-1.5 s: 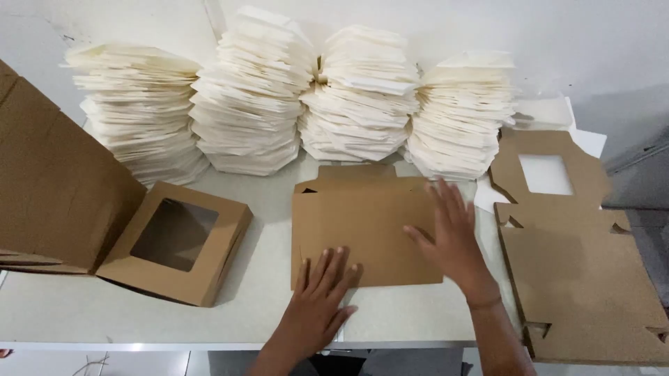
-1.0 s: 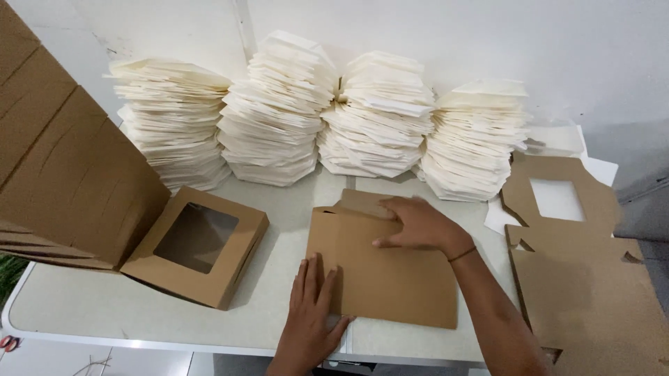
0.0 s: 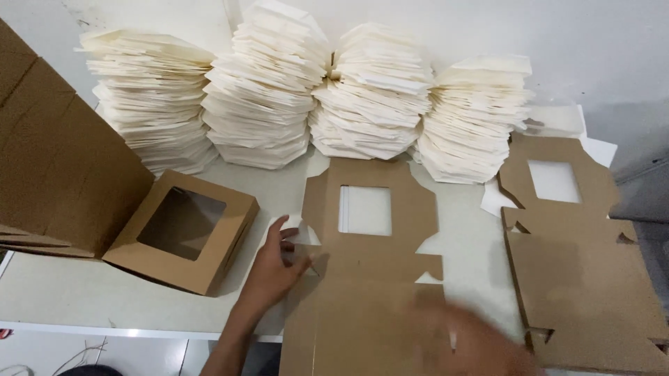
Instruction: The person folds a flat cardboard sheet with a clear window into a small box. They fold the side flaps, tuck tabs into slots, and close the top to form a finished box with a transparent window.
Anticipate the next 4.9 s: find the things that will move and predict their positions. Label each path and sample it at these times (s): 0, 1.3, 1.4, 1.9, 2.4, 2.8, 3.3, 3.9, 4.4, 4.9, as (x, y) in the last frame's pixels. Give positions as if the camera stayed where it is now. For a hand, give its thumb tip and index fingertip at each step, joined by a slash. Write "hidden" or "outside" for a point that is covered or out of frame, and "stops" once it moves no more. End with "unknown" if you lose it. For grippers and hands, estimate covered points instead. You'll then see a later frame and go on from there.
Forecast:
brown cardboard box blank with clear window: (366, 282) (363, 283) (362, 287) (367, 329) (363, 330) (355, 332) (356, 329) (353, 322) (367, 261) (363, 236)
left hand: (313, 258)/(288, 217) (315, 254)/(318, 254) (318, 256)/(314, 251) (317, 297)/(322, 282) (320, 295)/(342, 283) (327, 302)/(342, 277) (305, 297)/(316, 270) (311, 366)/(320, 281) (320, 200)/(321, 178) (320, 176)/(325, 168)
right hand: (423, 285)/(433, 254) (404, 268)/(410, 253) (403, 267)/(409, 254) (412, 296)/(397, 282) (390, 309)/(379, 280) (352, 323)/(348, 270) (414, 310)/(405, 270) (414, 363)/(409, 290) (447, 201)/(438, 199) (407, 189)/(409, 180)

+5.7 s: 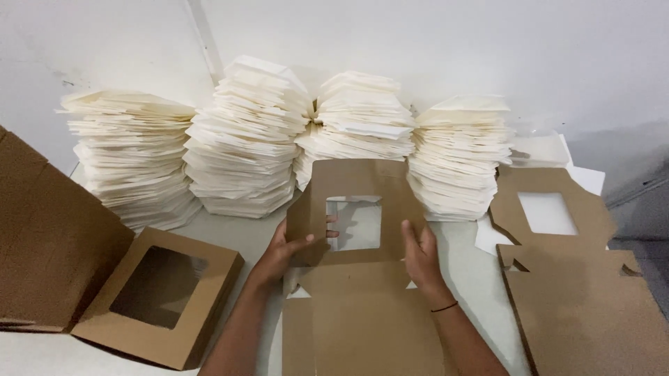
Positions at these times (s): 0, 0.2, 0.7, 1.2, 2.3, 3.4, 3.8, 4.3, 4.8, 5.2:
brown cardboard box blank with clear window: (358, 277) (357, 273) (360, 282) (359, 279) (374, 285) (371, 309) (354, 297) (356, 293) (354, 291) (350, 281)
left hand: (331, 231)/(326, 205) (311, 233)/(295, 210) (325, 229)/(315, 209) (311, 222)/(297, 211) (330, 236)/(343, 223) (316, 226)/(346, 229) (302, 216)/(318, 220) (305, 216)/(312, 245) (288, 213)/(301, 225) (309, 224)/(314, 221)
right hand: (403, 219)/(396, 209) (426, 215)/(412, 207) (413, 214)/(398, 213) (427, 216)/(392, 203) (439, 216)/(406, 216) (440, 224)/(432, 252) (411, 233)/(403, 264) (409, 231)/(406, 257) (391, 259)/(397, 256) (394, 255)/(396, 234)

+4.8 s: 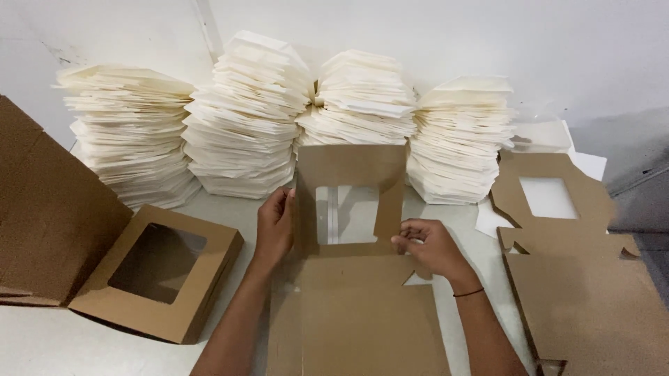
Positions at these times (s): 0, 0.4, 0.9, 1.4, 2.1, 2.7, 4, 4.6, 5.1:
brown cardboard box blank with clear window: (352, 272) (349, 262) (357, 264) (354, 266) (360, 270) (357, 261) (353, 241) stops
left hand: (288, 192)/(300, 205) (309, 205)/(314, 202) (310, 212)/(316, 204) (315, 217)/(319, 213) (321, 218)/(325, 210) (311, 154)/(319, 121) (328, 167)/(350, 165) (354, 174)/(360, 159) (358, 182)/(363, 173)
right hand: (391, 241)/(397, 239) (393, 237)/(396, 216) (399, 236)/(405, 216) (394, 247)/(395, 238) (408, 214)/(414, 233) (414, 175)/(415, 147) (405, 175)/(385, 167) (381, 180)/(379, 165) (374, 173)/(372, 175)

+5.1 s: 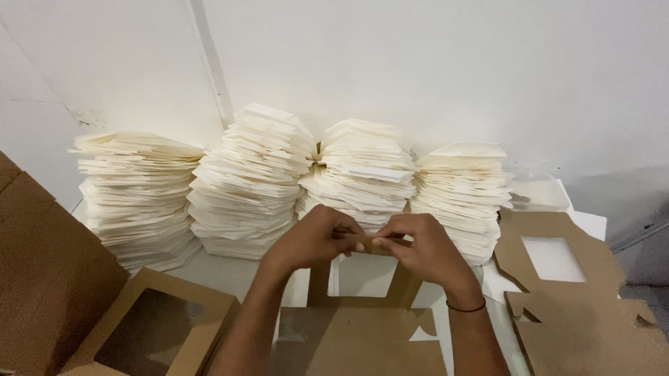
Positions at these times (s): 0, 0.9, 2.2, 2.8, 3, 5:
brown cardboard box blank with clear window: (361, 313) (352, 305) (397, 286) (402, 344) (399, 338) (390, 354)
left hand: (361, 250)/(366, 240) (324, 217)/(334, 220) (325, 258)/(333, 220) outside outside outside
right hand: (377, 240)/(375, 242) (402, 232)/(397, 236) (547, 227)/(535, 206) outside outside outside

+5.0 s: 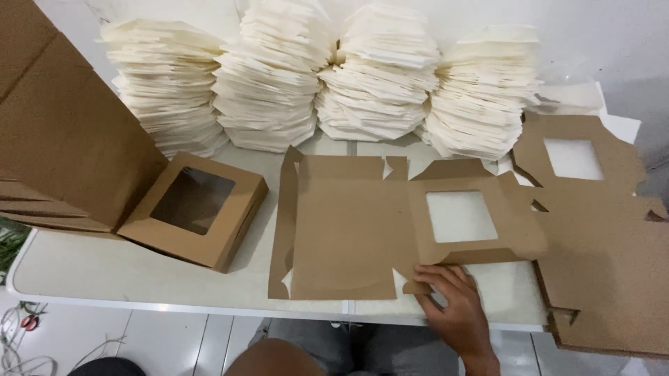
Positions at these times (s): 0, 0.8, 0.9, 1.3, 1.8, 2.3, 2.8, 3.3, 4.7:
left hand: (493, 359)/(489, 331) (343, 123)/(357, 117) (338, 117)/(352, 111) unknown
right hand: (419, 292)/(414, 281) (422, 286)/(419, 273) (423, 285)/(419, 272) (423, 286)/(420, 275) (427, 292)/(419, 277) (402, 282)/(401, 277) (401, 263)/(400, 238) (393, 288)/(401, 271) (380, 295)/(382, 264)

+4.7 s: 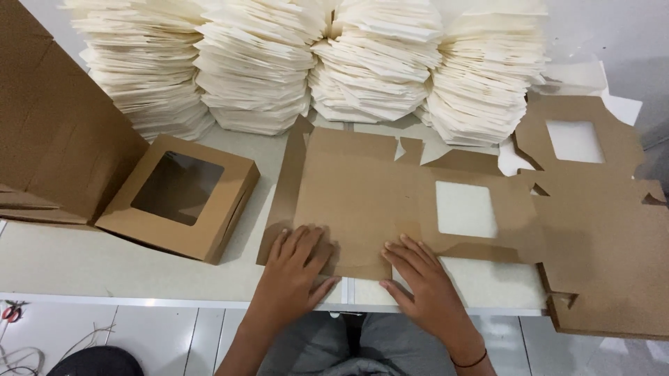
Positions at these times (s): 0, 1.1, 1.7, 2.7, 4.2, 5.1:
left hand: (338, 277)/(331, 244) (313, 251)/(332, 231) (322, 224)/(327, 195) (336, 268)/(338, 236) (346, 275)/(339, 238) (353, 278)/(340, 236)
right hand: (381, 282)/(383, 251) (379, 253)/(378, 234) (377, 239)/(389, 217) (348, 273)/(352, 244) (381, 273)/(389, 248) (375, 282)/(389, 242)

